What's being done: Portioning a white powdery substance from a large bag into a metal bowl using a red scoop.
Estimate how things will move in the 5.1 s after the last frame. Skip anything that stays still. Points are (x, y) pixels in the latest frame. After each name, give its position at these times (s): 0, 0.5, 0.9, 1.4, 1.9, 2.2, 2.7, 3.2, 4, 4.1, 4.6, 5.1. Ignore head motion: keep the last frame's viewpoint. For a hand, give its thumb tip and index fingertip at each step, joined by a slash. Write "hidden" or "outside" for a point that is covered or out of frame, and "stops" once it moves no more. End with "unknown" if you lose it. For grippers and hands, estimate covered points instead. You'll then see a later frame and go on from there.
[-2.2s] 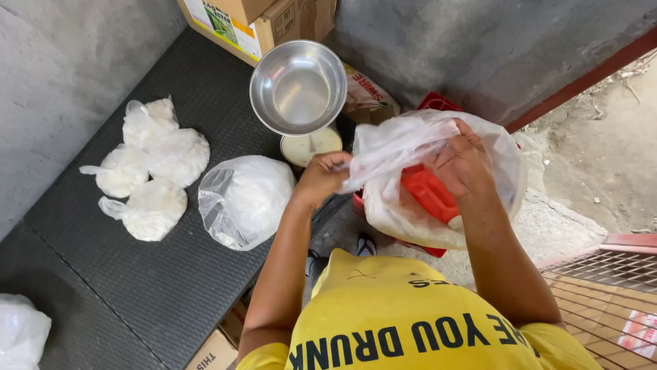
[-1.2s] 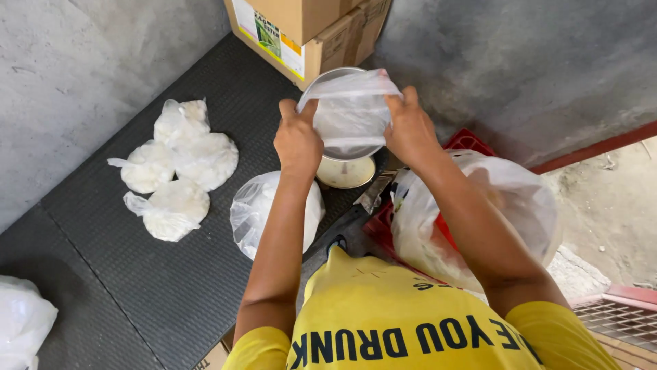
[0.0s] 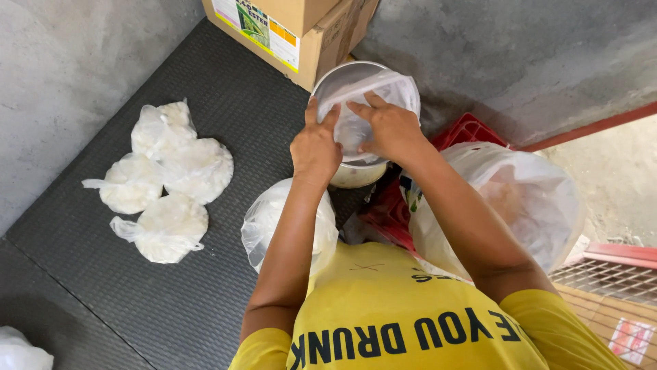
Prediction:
small clear plastic bag: (368, 115) (411, 97) (411, 97) (411, 97) (411, 97) (411, 97) (411, 97) (411, 97) (411, 97) (411, 97) (411, 97) (361, 120)
large plastic-lined sack of powder: (495, 211) (495, 211) (552, 205) (455, 189) (501, 171) (487, 188) (495, 200) (487, 204) (483, 208) stops
red plastic scoop: (475, 217) (475, 217) (475, 217) (456, 210) (518, 185) (519, 196) (492, 201) (476, 193) (507, 224) (513, 223) (540, 221) (423, 118)
left hand: (337, 148)/(336, 105) (399, 144)/(397, 102) (489, 215)/(473, 159) (407, 184)/(403, 180) (451, 147)/(452, 142) (427, 170)/(425, 159) (442, 201)/(432, 172) (447, 215)/(440, 186) (451, 215)/(438, 189) (451, 215)/(438, 187) (420, 185)/(414, 165) (345, 147)/(340, 124)
right hand: (364, 156)/(352, 102) (418, 187)/(423, 168) (583, 217)/(627, 209) (542, 171)/(535, 170) (560, 200)/(564, 202) (578, 198)/(612, 181) (502, 212)/(506, 196) (473, 215)/(478, 209) (520, 249)/(527, 243) (527, 249)/(534, 242) (569, 249)/(575, 239) (450, 133)/(460, 121)

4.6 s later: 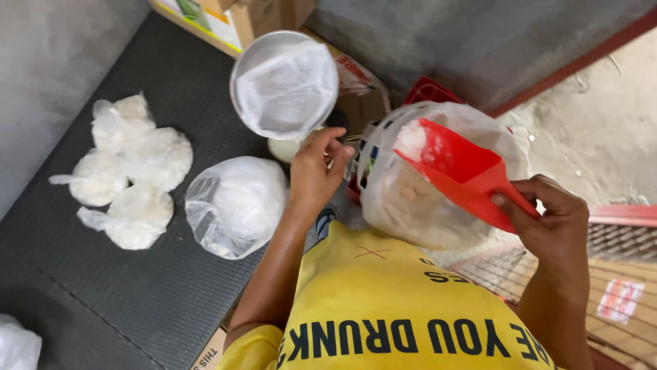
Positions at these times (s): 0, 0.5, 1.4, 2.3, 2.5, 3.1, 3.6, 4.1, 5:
small clear plastic bag: (287, 87) (288, 91) (295, 86) (291, 87) (287, 88) (287, 73) stops
large plastic-lined sack of powder: (443, 177) (443, 177) (443, 177) (443, 177) (443, 177) (443, 177) (435, 159) (440, 166) (442, 169)
red plastic scoop: (464, 173) (336, 80) (301, 83) (307, 73) (315, 81) (464, 109) (478, 171) (451, 181) (430, 188)
left hand: (351, 151)/(342, 132) (278, 122)/(267, 98) (274, 116)/(292, 90) (277, 116)/(261, 83) (277, 118)/(261, 85) (340, 118)/(330, 85) (393, 174)/(407, 134) (382, 186)/(403, 145) (389, 195)/(408, 150)
right hand: (496, 197)/(501, 186) (370, 93)/(378, 80) (326, 84)/(332, 83) (348, 78)/(343, 79) (355, 79)/(342, 81) (498, 134)/(502, 129) (486, 184)/(504, 182) (468, 187)/(467, 186) (441, 202)/(446, 193)

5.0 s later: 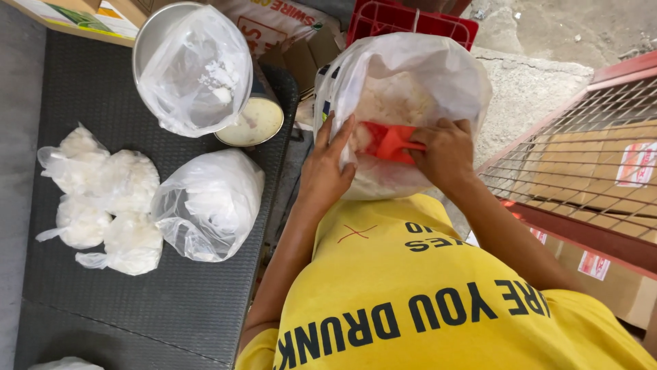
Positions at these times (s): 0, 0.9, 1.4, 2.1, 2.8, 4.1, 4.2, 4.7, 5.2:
small clear plastic bag: (195, 73) (195, 73) (191, 88) (197, 94) (198, 95) (166, 86) stops
large plastic-lined sack of powder: (402, 114) (371, 131) (371, 131) (371, 131) (371, 131) (371, 131) (371, 131) (370, 117) (373, 120)
red plastic scoop: (392, 142) (376, 99) (228, 61) (182, 89) (190, 75) (395, 85) (397, 109) (352, 122) (356, 133)
left hand: (351, 166)/(350, 114) (274, 146)/(266, 123) (193, 130)/(166, 104) (187, 125)/(156, 94) (190, 127)/(156, 97) (316, 149)/(311, 128) (318, 154)/(312, 128) (302, 155)/(305, 121) (307, 156)/(311, 123)
right hand: (410, 151)/(412, 140) (415, 109)/(425, 98) (253, 56)/(259, 32) (201, 79)/(208, 78) (214, 67)/(225, 62) (440, 95)/(447, 93) (437, 116)/(451, 102) (371, 128)/(367, 127) (375, 141)/(372, 138)

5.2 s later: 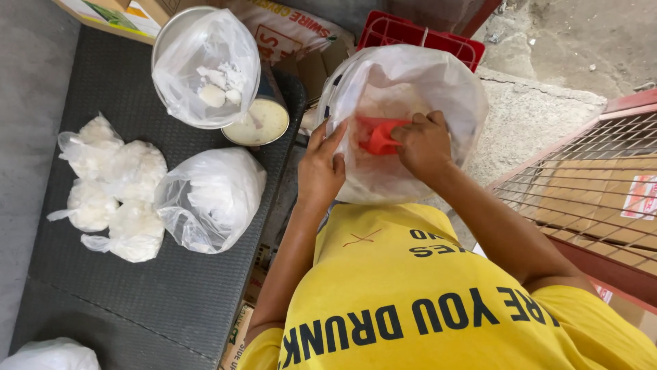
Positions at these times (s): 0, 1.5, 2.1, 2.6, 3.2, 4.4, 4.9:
small clear plastic bag: (205, 70) (205, 70) (215, 93) (214, 93) (219, 92) (209, 72) (209, 72)
large plastic-lined sack of powder: (402, 123) (380, 149) (380, 149) (380, 149) (380, 149) (399, 120) (404, 120)
red plastic scoop: (382, 136) (331, 89) (231, 75) (218, 83) (222, 69) (413, 129) (387, 143)
left hand: (335, 155)/(343, 122) (254, 144)/(235, 119) (225, 123)/(190, 102) (220, 126)/(187, 99) (219, 127)/(183, 102) (345, 149)/(326, 121) (340, 150)/(328, 123)
right hand: (401, 144)/(397, 142) (369, 98)/(382, 85) (249, 62)/(248, 63) (240, 78)/(243, 74) (248, 61)/(247, 61) (433, 131)/(436, 131) (414, 148)/(407, 146)

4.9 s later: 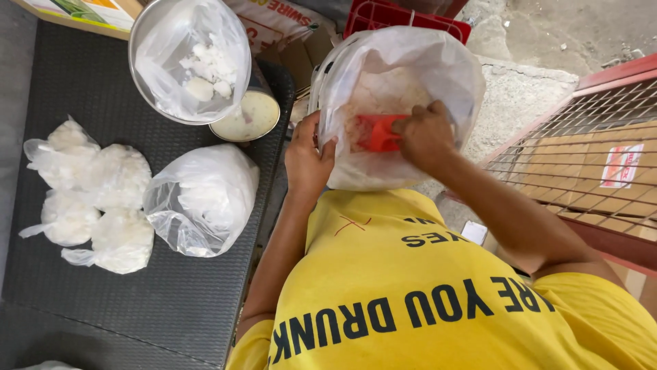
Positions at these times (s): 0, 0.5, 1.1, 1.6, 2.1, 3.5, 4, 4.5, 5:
small clear plastic bag: (193, 62) (193, 62) (193, 62) (193, 62) (193, 62) (204, 83) (205, 82) (200, 67) (200, 67)
red plastic scoop: (380, 133) (370, 118) (370, 123) (369, 126) (414, 128) (190, 68) (184, 61) (253, 25) (444, 38)
left hand: (332, 140)/(318, 113) (334, 141)/(323, 113) (336, 142)/(327, 114) (337, 143)/(325, 116) (331, 140)/(321, 115) (199, 124)/(174, 92) (197, 123)/(168, 91) (253, 123)/(249, 93) (336, 117)/(334, 84)
right hand: (406, 137)/(399, 135) (389, 126)/(386, 120) (387, 135)/(384, 129) (383, 137)/(386, 125) (443, 146)/(455, 135) (216, 78)/(229, 72) (222, 59)/(217, 55) (296, 27)/(300, 21) (488, 74)/(500, 57)

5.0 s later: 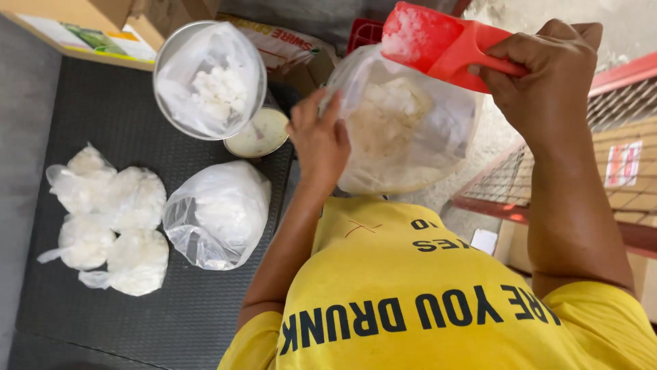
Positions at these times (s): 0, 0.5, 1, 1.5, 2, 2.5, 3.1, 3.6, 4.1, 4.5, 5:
small clear plastic bag: (210, 81) (210, 81) (210, 81) (210, 81) (210, 81) (210, 81) (197, 93) (198, 95) (193, 84) (201, 90) (196, 88)
large plastic-lined sack of powder: (403, 120) (399, 115) (406, 120) (410, 121) (402, 121) (374, 137) stops
red plastic scoop: (443, 47) (409, 109) (386, 113) (385, 118) (412, 130) (324, 78) (215, 72) (197, 81) (171, 86) (199, 66) (196, 69)
left hand: (341, 124)/(339, 93) (348, 133)/(340, 117) (334, 125)/(333, 121) (340, 125)/(337, 122) (341, 127)/(339, 118) (223, 123)/(206, 104) (175, 132)/(145, 102) (184, 124)/(142, 93) (188, 125)/(146, 92) (193, 130)/(152, 95) (200, 130)/(154, 96)
right hand: (487, 80)/(497, 63) (425, 113)/(430, 110) (400, 121)/(395, 118) (400, 128)/(397, 119) (439, 147)/(446, 140) (367, 93)/(381, 80) (233, 57)/(228, 63) (212, 66)/(214, 69) (192, 78)/(192, 73) (220, 63)/(226, 56) (214, 63)/(219, 59)

